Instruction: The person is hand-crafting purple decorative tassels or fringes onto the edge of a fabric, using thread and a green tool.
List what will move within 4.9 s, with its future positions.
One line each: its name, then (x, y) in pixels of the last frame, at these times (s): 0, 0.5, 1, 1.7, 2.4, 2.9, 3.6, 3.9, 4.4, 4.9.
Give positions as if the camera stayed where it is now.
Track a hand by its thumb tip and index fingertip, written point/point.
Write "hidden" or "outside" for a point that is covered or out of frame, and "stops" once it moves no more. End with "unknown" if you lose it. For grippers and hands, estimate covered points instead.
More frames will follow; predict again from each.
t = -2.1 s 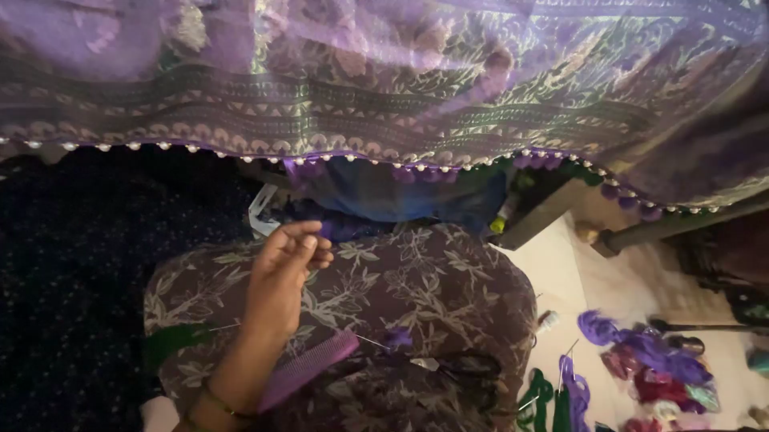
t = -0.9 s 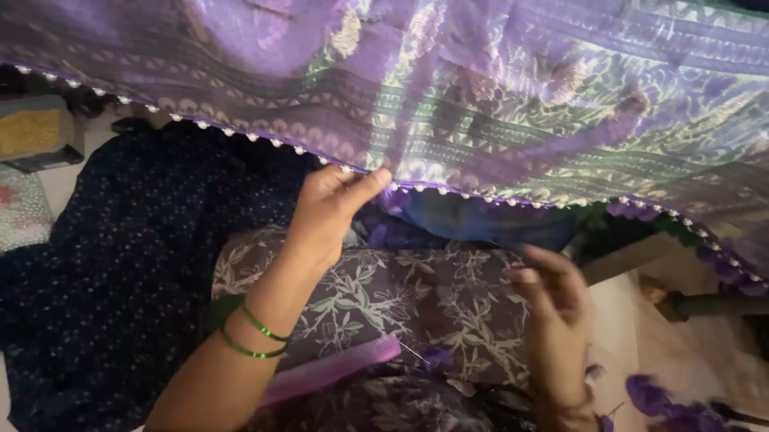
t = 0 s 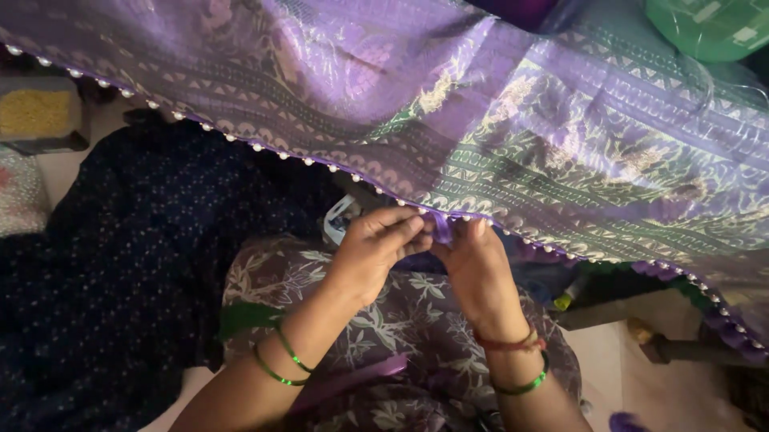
purple patterned saree with beaded edge: (451, 120) (449, 134) (441, 134) (452, 153) (443, 161) (427, 105) (431, 119) (437, 118) stops
purple thread tassel bundle: hidden hidden hidden hidden hidden (420, 307) hidden hidden hidden (447, 256)
thin metal needle: hidden hidden hidden hidden hidden (451, 291) hidden hidden hidden (462, 236)
left hand: (414, 224)/(424, 220) (407, 243)/(410, 212) (425, 245)/(429, 244) (437, 256)/(440, 253) (424, 236)/(424, 230) (419, 222)/(417, 226) (418, 243)/(414, 237) (419, 245)/(416, 238) (413, 247)/(417, 228) (426, 252)/(413, 250)
right hand: (477, 221)/(445, 210) (442, 237)/(437, 227) (429, 262)/(431, 247) (440, 259)/(427, 248) (417, 368)/(406, 351) (473, 295)/(474, 284) (441, 253)/(441, 240) (440, 249)/(447, 237) (429, 244)/(423, 224) (480, 228)/(482, 220)

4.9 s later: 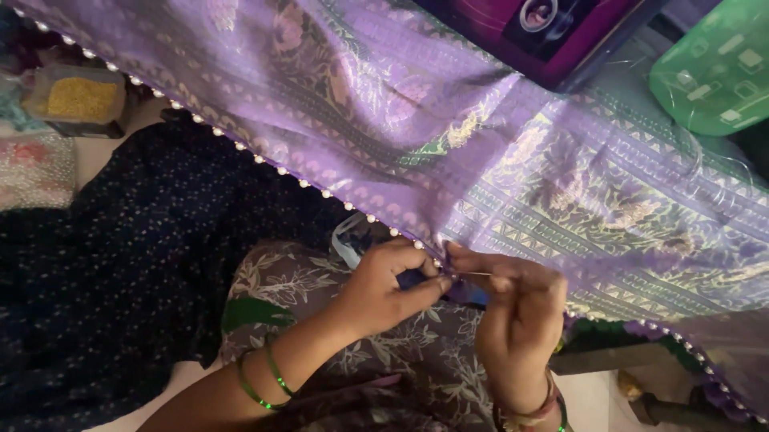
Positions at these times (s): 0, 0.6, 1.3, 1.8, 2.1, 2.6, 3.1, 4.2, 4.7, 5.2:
purple patterned saree with beaded edge: (469, 158) (463, 169) (493, 146) (461, 154) (448, 158) (455, 163) (456, 168) (462, 169) (459, 161) (461, 162)
purple thread tassel bundle: (458, 292) (421, 273) (407, 218) (416, 262) (423, 269) (430, 279) (419, 271) (414, 272) (420, 260) (441, 258)
thin metal needle: (475, 275) (585, 378) outside hidden hidden hidden hidden hidden hidden hidden
left hand: (443, 287)/(430, 283) (424, 274)/(421, 272) (409, 215)/(417, 212) (420, 256)/(422, 258) (425, 263)/(426, 267) (427, 271)/(428, 276) (406, 271)/(407, 251) (428, 279)/(423, 265) (432, 236)/(438, 242) (428, 252)/(437, 251)
right hand: (501, 273)/(504, 267) (451, 366)/(443, 365) outside outside unknown

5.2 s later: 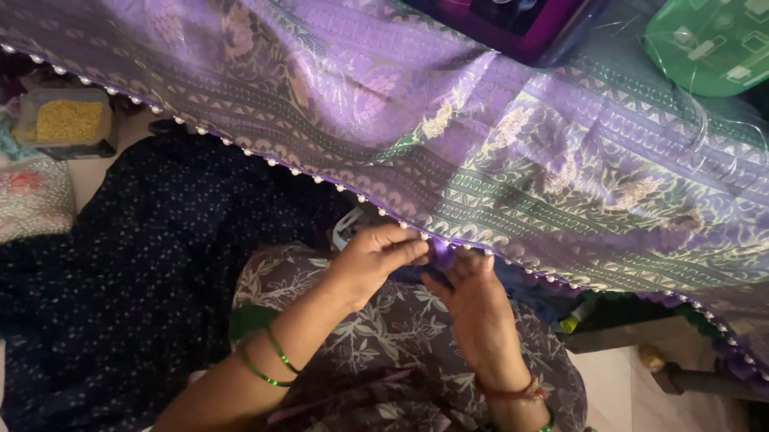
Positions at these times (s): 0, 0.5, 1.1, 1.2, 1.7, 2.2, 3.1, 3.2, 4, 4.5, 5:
purple patterned saree with beaded edge: (449, 148) (446, 147) (444, 150) (445, 150) (449, 150) (449, 150) (438, 135) (442, 136) (445, 137) (439, 140) (441, 148)
purple thread tassel bundle: (437, 252) (438, 252) (415, 267) (415, 269) (425, 268) (423, 262) (420, 251) (422, 255) (427, 259) (430, 261) (438, 269)
thin gold thread strand: hidden hidden hidden hidden hidden hidden hidden hidden (417, 282) (466, 279) (461, 297)
left hand: (423, 247)/(432, 244) (422, 247)/(429, 244) (430, 246)/(436, 234) (431, 249)/(436, 242) (426, 259)/(428, 249) (430, 255)/(428, 253) (428, 241)/(422, 239) (429, 243)/(423, 239) (428, 250)/(437, 249) (421, 242)/(429, 243) (431, 252)/(442, 259)
right hand: (493, 255)/(456, 249) (452, 228)/(440, 221) (431, 256)/(421, 249) (430, 260)/(418, 251) (443, 257)/(434, 250) (437, 258)/(419, 256) unknown

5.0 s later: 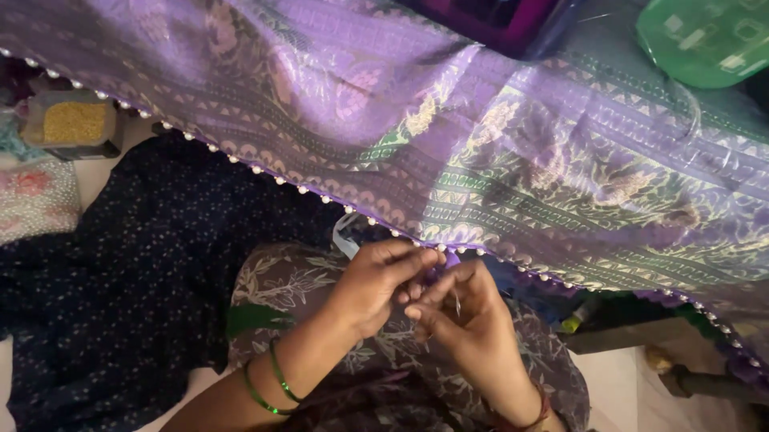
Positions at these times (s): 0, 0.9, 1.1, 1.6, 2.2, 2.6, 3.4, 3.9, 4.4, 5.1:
purple patterned saree with beaded edge: (437, 148) (439, 141) (439, 139) (445, 135) (458, 127) (454, 124) (459, 133) (453, 135) (454, 142) (445, 137)
purple thread tassel bundle: (434, 271) (424, 270) (422, 270) (421, 272) hidden hidden hidden hidden (396, 253) (379, 255)
thin gold thread strand: (457, 300) (391, 286) (408, 300) (445, 275) hidden hidden (435, 247) (430, 247) (425, 248) hidden
left hand: (427, 254)/(438, 261) (417, 247)/(429, 250) (415, 246)/(428, 251) (420, 256)/(431, 255) (425, 255)/(431, 249) (410, 245)/(412, 233) (421, 252)/(426, 241) (414, 254)/(409, 245) (418, 254)/(419, 249) (406, 255)/(398, 243)
right hand: (420, 307)/(441, 287) (460, 347)/(470, 324) (442, 337)/(445, 305) (469, 310)/(456, 291) (430, 259)/(398, 237) (428, 216)/(416, 205) (452, 262)/(449, 249) (425, 255)/(407, 242) (432, 245)/(424, 229) (426, 261)/(398, 250)

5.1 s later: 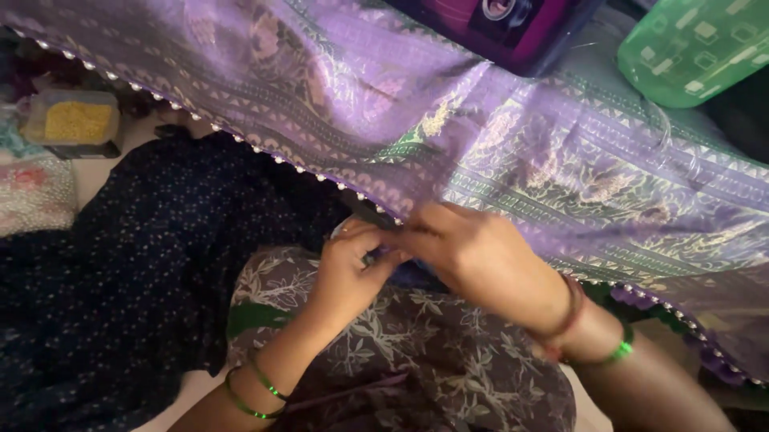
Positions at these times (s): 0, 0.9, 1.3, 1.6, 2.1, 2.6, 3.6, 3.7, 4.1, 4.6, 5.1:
purple thread tassel bundle: (380, 252) (421, 256) (419, 268) (412, 266) (409, 263) (422, 268) (422, 270) (422, 271) (422, 271) (424, 272) (423, 261)
thin gold thread strand: hidden (426, 251) (427, 248) (408, 243) (413, 243) (423, 248) (408, 247) (411, 249) (421, 257) (420, 259) (425, 252)
left hand: (405, 253)/(399, 242) (420, 266)/(407, 260) (420, 252)/(410, 251) (397, 231)/(389, 238) (405, 242)/(403, 235) (422, 262)/(417, 255) (408, 256)/(401, 250) (411, 256)/(408, 245) (418, 264)/(413, 258) (416, 266)/(410, 258) (415, 276)/(414, 269)
right hand: (425, 255)/(400, 243) (436, 253)/(429, 253) (431, 250)/(426, 252) (429, 251)/(425, 253) (424, 252)/(425, 252) (432, 248)/(441, 247) (430, 263)/(418, 242) (432, 259)/(422, 238) (437, 260)/(438, 251) (434, 262)/(437, 254) (448, 243)/(455, 238)

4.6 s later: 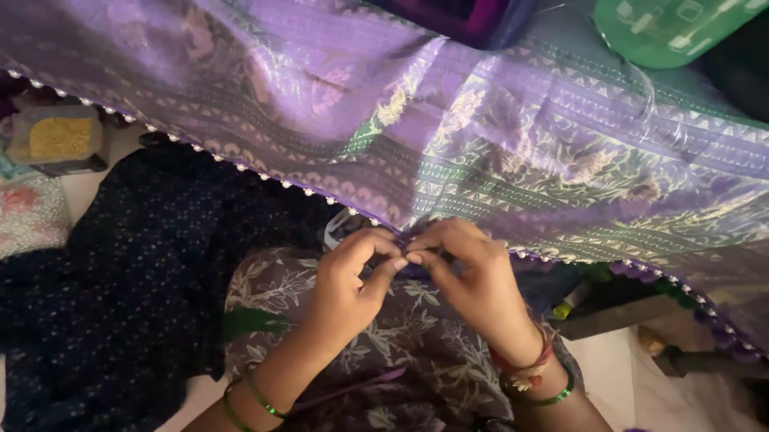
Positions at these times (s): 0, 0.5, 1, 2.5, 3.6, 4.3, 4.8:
right hand: (419, 255)/(420, 246) (431, 233)/(437, 228) (425, 257)/(427, 249) (421, 266)/(419, 254) (408, 249)/(398, 229) (432, 251)/(436, 242) (418, 261)/(421, 253)

